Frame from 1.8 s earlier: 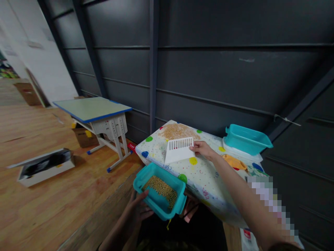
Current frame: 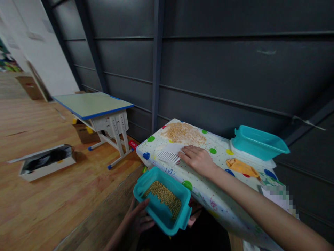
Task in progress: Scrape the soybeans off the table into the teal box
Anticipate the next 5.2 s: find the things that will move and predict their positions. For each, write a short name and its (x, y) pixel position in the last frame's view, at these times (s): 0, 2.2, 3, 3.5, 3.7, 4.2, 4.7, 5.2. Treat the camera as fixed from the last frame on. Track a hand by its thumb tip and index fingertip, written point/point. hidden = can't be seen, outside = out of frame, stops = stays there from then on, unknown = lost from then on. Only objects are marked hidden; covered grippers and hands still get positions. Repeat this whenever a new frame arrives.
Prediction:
white slotted plastic scraper: (172, 153) (207, 133) (196, 135) (193, 137) (193, 137) (190, 139) (187, 139) (189, 137)
right hand: (184, 157)/(178, 157) (212, 136)/(211, 139) (205, 140)/(204, 142) (203, 143)/(201, 145) (202, 142)/(200, 144) (199, 144)/(198, 145) (196, 142)/(196, 144) (197, 143)/(196, 143)

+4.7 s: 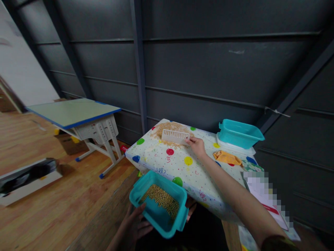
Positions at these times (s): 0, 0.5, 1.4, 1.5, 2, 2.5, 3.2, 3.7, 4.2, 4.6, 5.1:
white slotted plastic scraper: (175, 137) (177, 136) (181, 145) (182, 145) (172, 142) (188, 143) (198, 133) (194, 136) (191, 139) (191, 136) (186, 139)
left hand: (146, 199)/(138, 198) (146, 199)/(139, 198) (147, 200)/(142, 199) (147, 200)/(141, 199) (147, 200)/(141, 200) (147, 200)/(142, 197) (149, 202)/(144, 199) (152, 203)/(145, 200) (152, 205)/(146, 201) stops
right hand: (184, 139)/(184, 141) (184, 140)/(184, 140) (184, 150)/(185, 150) (186, 151)/(187, 150) (176, 146)/(176, 146) (191, 148)/(193, 148) (202, 140)/(200, 140) (198, 143)/(196, 141) (196, 146)/(194, 147) (198, 141)/(196, 141) (194, 145)/(193, 148)

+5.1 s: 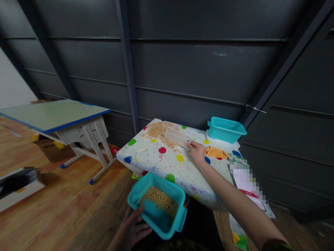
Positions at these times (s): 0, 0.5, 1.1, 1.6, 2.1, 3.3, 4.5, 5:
white slotted plastic scraper: (177, 137) (174, 136) (174, 142) (169, 140) (171, 144) (168, 144) (175, 143) (177, 141)
right hand: (186, 143)/(185, 146) (182, 139)/(181, 140) (184, 144)/(184, 145) (177, 141)/(177, 143) (179, 145)/(180, 147) (177, 146)/(176, 147) (186, 146)/(185, 148) (185, 146)/(185, 148)

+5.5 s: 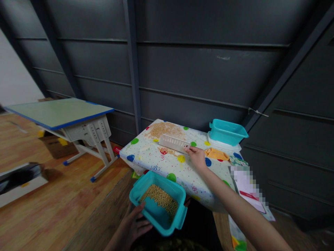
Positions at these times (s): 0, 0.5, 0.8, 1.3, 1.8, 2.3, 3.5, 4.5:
white slotted plastic scraper: (174, 144) (173, 144) (172, 145) (172, 148) (171, 148) (169, 149) (180, 151) (190, 172)
right hand: (185, 149)/(183, 149) (183, 148)/(182, 150) (182, 149)/(181, 150) (182, 151)/(181, 152) (182, 151)/(181, 152) (180, 151)/(179, 151) (190, 157)/(189, 161) (201, 183)/(198, 181)

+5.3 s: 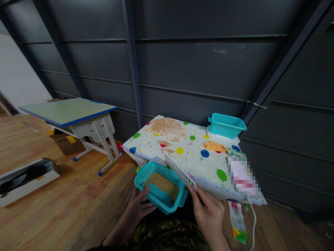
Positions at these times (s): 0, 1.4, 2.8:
white slotted plastic scraper: (180, 172) (169, 172) (170, 164)
teal box with soybeans: (161, 187) (156, 184) (155, 182)
right hand: (193, 188)/(187, 184) (184, 186)/(177, 183) (182, 176)/(177, 173)

